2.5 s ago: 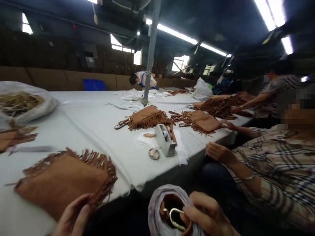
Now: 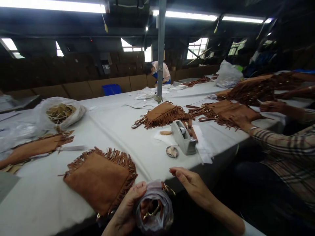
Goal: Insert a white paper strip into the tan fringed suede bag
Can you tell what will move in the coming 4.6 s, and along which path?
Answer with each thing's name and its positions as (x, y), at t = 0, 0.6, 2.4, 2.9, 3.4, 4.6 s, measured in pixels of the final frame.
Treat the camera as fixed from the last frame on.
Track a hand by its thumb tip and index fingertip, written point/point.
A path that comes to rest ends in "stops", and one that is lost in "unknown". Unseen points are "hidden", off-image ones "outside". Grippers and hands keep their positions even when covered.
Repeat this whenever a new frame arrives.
coiled strap wrapped in white paper: (159, 203) (156, 215) hidden (141, 200) (147, 194) (173, 160)
white paper strip: hidden hidden (221, 167) (183, 180) hidden hidden
right hand: (176, 173)/(169, 170) (151, 201)/(158, 206) (230, 164)/(228, 165) (190, 184)/(197, 197) (148, 196)/(149, 212) (174, 157)/(173, 155)

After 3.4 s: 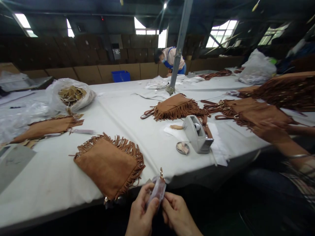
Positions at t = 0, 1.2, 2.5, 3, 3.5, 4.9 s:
coiled strap wrapped in white paper: (157, 191) (189, 160) (185, 160) (184, 162) (182, 165) (185, 164)
left hand: (157, 195)/(154, 184) (198, 165)/(186, 171) (181, 150)/(179, 158) (230, 135)/(224, 136) (205, 145)/(198, 148) (185, 148)/(182, 156)
right hand: (158, 193)/(157, 208) (190, 156)/(189, 154) (182, 169)/(179, 153) unknown

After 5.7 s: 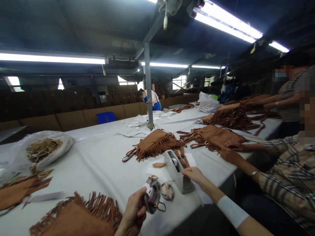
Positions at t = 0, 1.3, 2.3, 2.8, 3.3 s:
coiled strap wrapped in white paper: (153, 195) (158, 189) (157, 190) (159, 190) (152, 183)
left hand: (146, 185)/(145, 196) (154, 184)/(153, 193) (150, 185)/(153, 193) (150, 184)/(155, 197) (151, 183)/(151, 186)

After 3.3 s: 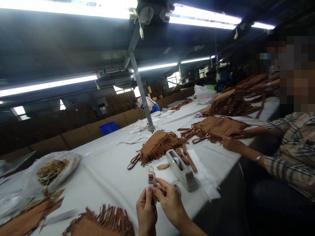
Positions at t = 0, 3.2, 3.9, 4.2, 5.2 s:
coiled strap wrapped in white paper: (153, 187) hidden (180, 168) hidden hidden
tan fringed suede bag: (101, 226) (101, 226) (101, 226) (101, 226) outside

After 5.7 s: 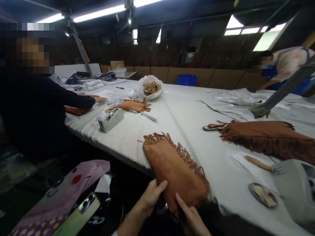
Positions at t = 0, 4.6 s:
tan fringed suede bag: (175, 172) (141, 104)

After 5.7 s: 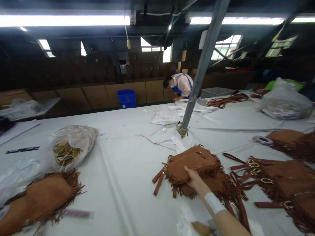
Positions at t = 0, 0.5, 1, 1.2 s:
tan fringed suede bag with wrist strap: (192, 168) (149, 205) outside outside
right hand: (182, 164)/(182, 166) (156, 210)/(156, 195) outside outside

